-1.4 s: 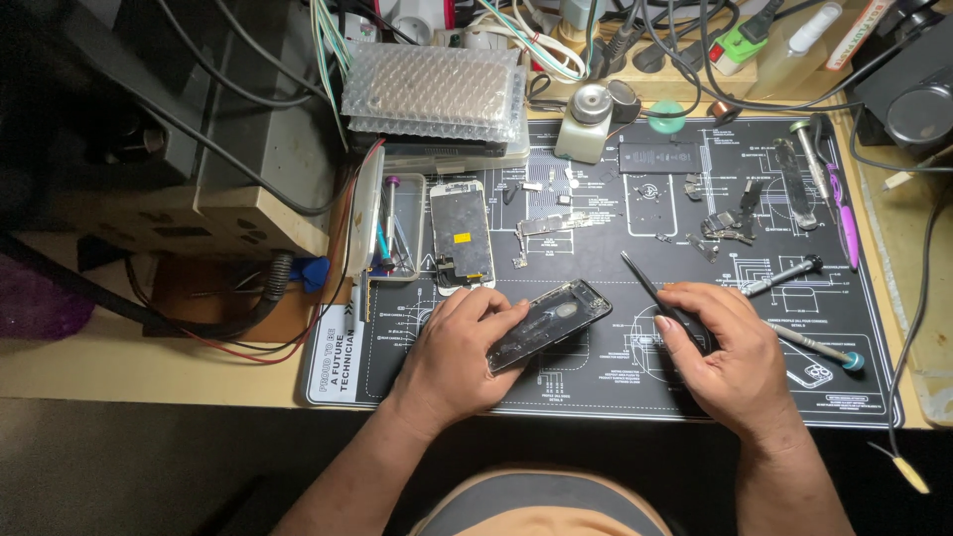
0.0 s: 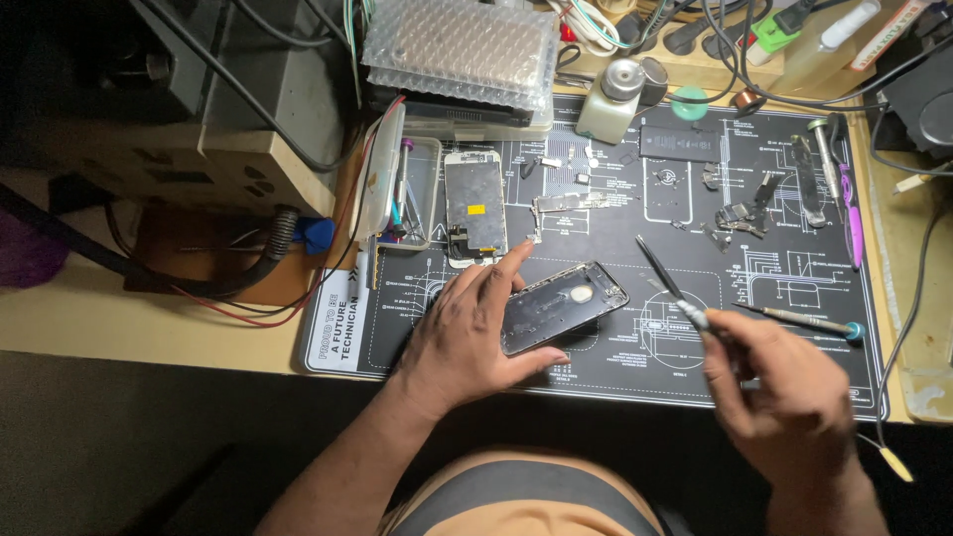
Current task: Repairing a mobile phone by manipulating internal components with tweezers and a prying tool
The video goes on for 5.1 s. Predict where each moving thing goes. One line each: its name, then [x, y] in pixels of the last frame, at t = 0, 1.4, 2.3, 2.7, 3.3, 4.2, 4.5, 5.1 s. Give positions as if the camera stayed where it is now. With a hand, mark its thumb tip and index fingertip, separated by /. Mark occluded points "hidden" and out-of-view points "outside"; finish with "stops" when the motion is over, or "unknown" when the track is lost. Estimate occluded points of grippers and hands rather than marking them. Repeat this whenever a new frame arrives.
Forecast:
silver precision screwdriver: [701, 323] [588, 330] [583, 325] [573, 316] [575, 313] [580, 307] [582, 308] [588, 313]
left hand: [564, 363]/[528, 246] [561, 343]/[531, 288] [562, 348]/[533, 293] [560, 344]/[533, 297] [558, 335]/[536, 289] [563, 341]/[533, 286] stops
right hand: [708, 342]/[710, 317] [595, 334]/[593, 324] [575, 338]/[597, 315] [594, 326]/[597, 352] [590, 327]/[610, 355] [602, 320]/[617, 348] [600, 321]/[615, 351] [599, 322]/[609, 339]

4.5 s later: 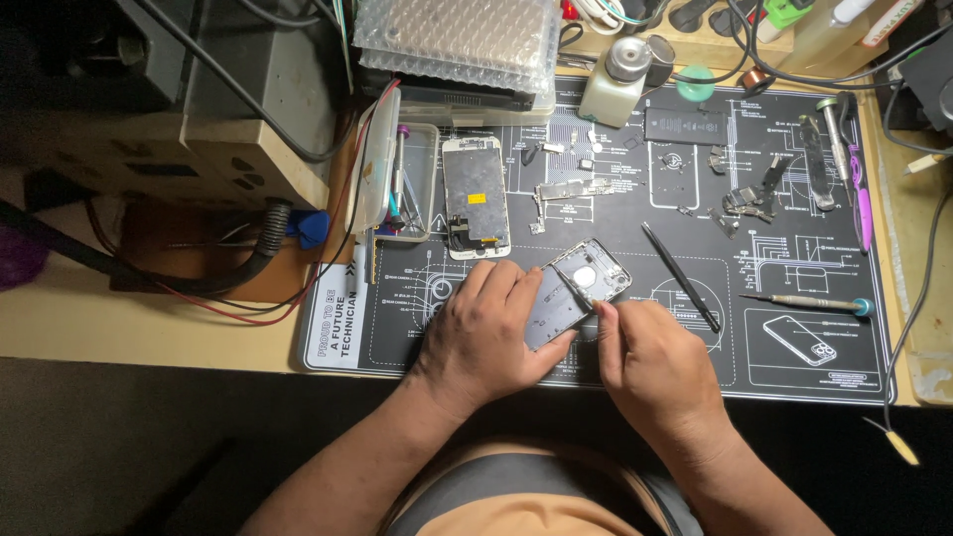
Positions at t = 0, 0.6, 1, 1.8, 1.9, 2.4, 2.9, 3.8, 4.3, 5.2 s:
silver precision screwdriver: [587, 299] [592, 304] [654, 267] [615, 255] [613, 252] [654, 295] [641, 309] [640, 310] [639, 308] [633, 301]
left hand: [570, 334]/[537, 281] [574, 332]/[536, 274] [571, 342]/[550, 250] [575, 264]/[582, 212] [569, 257]/[577, 217] [586, 360]/[567, 261] [570, 347]/[551, 282] [571, 344]/[549, 278] [572, 346]/[548, 277] [563, 349]/[547, 276]
right hand: [606, 312]/[621, 343] [604, 314]/[615, 330] [661, 280]/[663, 278] [642, 280]/[623, 249] [641, 278]/[624, 247] [664, 320]/[662, 292] [645, 318]/[644, 310] [643, 319]/[638, 308] [644, 319]/[638, 308] [640, 304]/[662, 341]

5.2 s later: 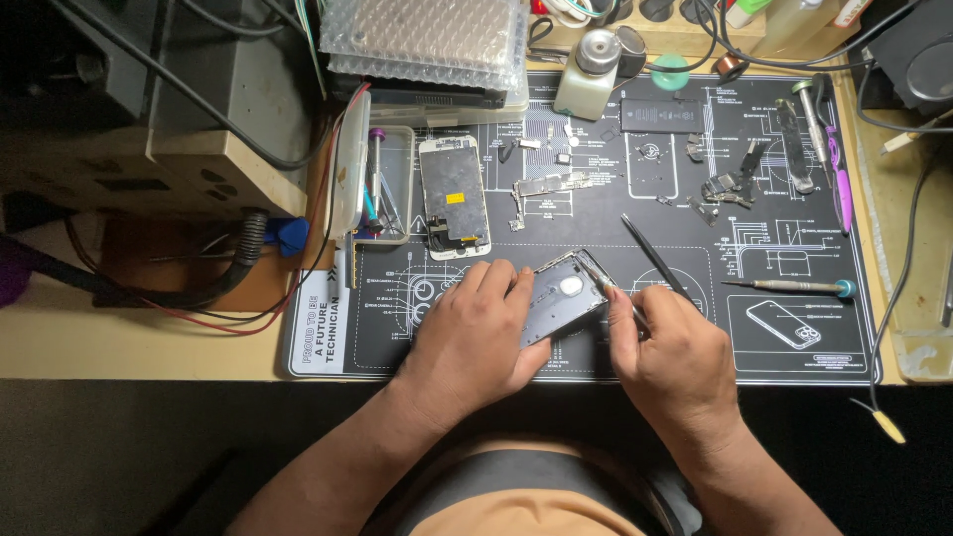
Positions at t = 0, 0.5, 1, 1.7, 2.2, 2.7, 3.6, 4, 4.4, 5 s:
silver precision screwdriver: [614, 293] [608, 282] [607, 279] [609, 280] [616, 293] [619, 294] [616, 257] [627, 261] [633, 304] [606, 307]
left hand: [546, 345]/[527, 272] [556, 343]/[528, 276] [558, 344]/[526, 275] [557, 345]/[525, 275] [557, 346]/[525, 275] [559, 346]/[528, 275] [542, 224]/[569, 216] [532, 235]/[567, 210] [575, 328]/[549, 260] [563, 337]/[532, 269]
right hand: [621, 296]/[644, 332] [609, 296]/[629, 315] [618, 291]/[643, 324] [621, 292]/[639, 320] [610, 302]/[630, 302] [620, 303]/[630, 301] [612, 264]/[622, 255] [627, 270]/[635, 263] [629, 317]/[636, 300] [610, 311]/[606, 304]

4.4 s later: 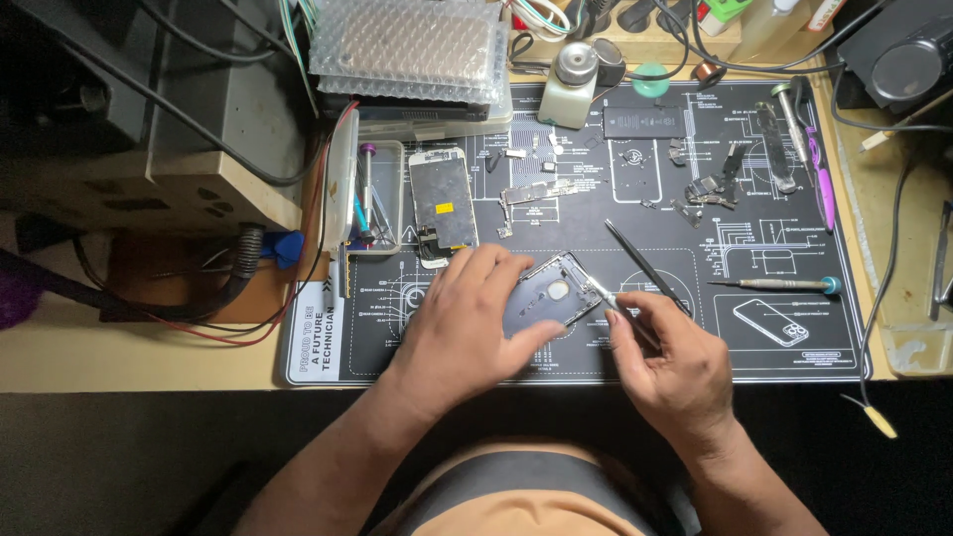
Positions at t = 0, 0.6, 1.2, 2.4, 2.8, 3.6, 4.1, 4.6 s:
silver precision screwdriver: [616, 307] [590, 309] [590, 307] [591, 307] [578, 299] [582, 296] [591, 305] [580, 299]
left hand: [560, 331]/[533, 266] [549, 340]/[518, 275] stops
right hand: [613, 319]/[620, 302] [594, 313]/[590, 306] [593, 307]/[591, 303] [578, 307]/[591, 302] [584, 307]/[604, 334] [593, 302]/[613, 330] [580, 309]/[608, 306] [587, 308]/[606, 320]

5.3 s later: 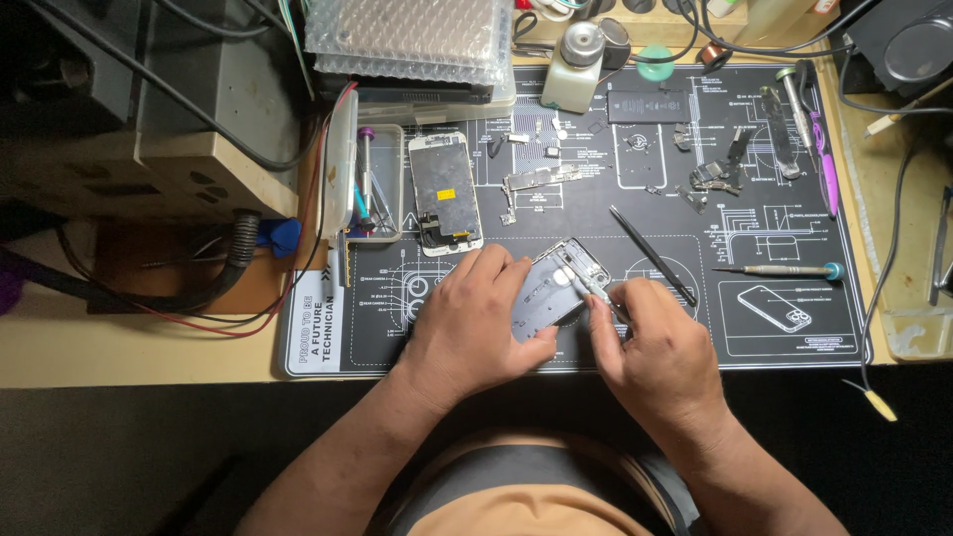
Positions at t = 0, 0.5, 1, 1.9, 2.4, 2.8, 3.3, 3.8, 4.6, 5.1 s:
gray phone back housing: [546, 292] [542, 299] [542, 299] [558, 321] [599, 331] [598, 319] [580, 296] [590, 282] stops
silver precision screwdriver: [599, 295] [608, 252] [609, 253] [630, 264] [654, 253] [682, 259] [625, 301] [601, 312] [586, 304] [586, 304]
left hand: [545, 334]/[528, 264] [540, 257]/[541, 221] [537, 253]/[555, 220] [520, 326]/[528, 303] [557, 352]/[590, 267] [565, 345]/[601, 240] [562, 353]/[540, 271] [580, 342]/[544, 258] stops
right hand: [594, 302]/[613, 307] [600, 252]/[619, 258] [604, 254]/[621, 258] [638, 275]/[636, 284] [660, 262]/[661, 278] [689, 272]/[694, 278] [626, 314]/[634, 302] [609, 327]/[606, 310] [595, 316]/[594, 307] [595, 316]/[595, 307]

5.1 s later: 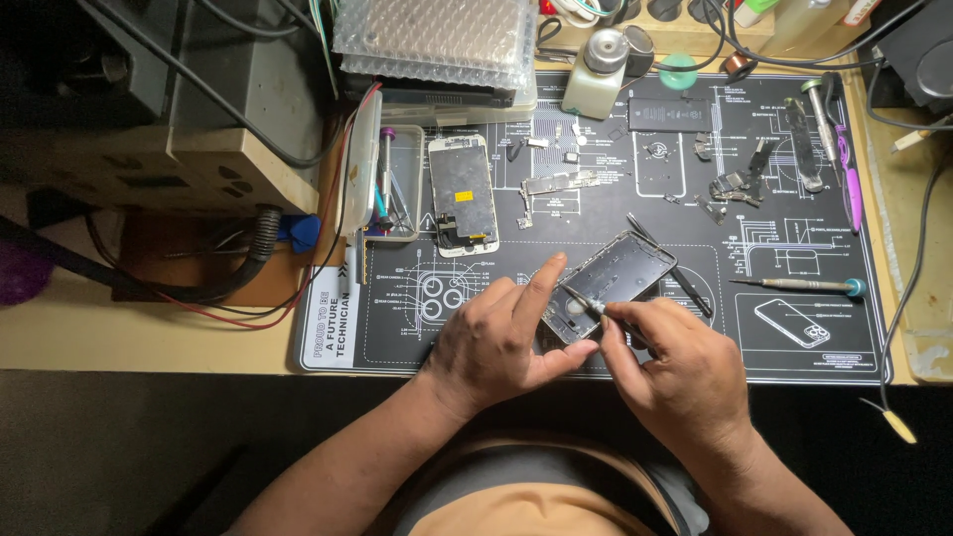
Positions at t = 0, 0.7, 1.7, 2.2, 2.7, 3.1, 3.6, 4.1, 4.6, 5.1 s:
silver precision screwdriver: [602, 310] [589, 301] [594, 303] [598, 307] [607, 309] [600, 310] [602, 310] [604, 315] [633, 268] [627, 267]
left hand: [591, 343]/[558, 259] [580, 347]/[558, 261] [581, 350]/[546, 282] [573, 350]/[547, 288] [581, 354]/[548, 287] [584, 352]/[556, 281] [583, 353]/[552, 299] [585, 354]/[551, 300] [580, 293]/[568, 244] [568, 261]/[583, 220]
right hand: [610, 322]/[610, 313] [605, 311]/[633, 333] [612, 311]/[645, 344] [601, 319]/[640, 331] [605, 326]/[634, 324] [612, 324]/[640, 331] [612, 321]/[638, 337] [618, 327]/[638, 331] [628, 274]/[647, 273] [622, 274]/[638, 271]

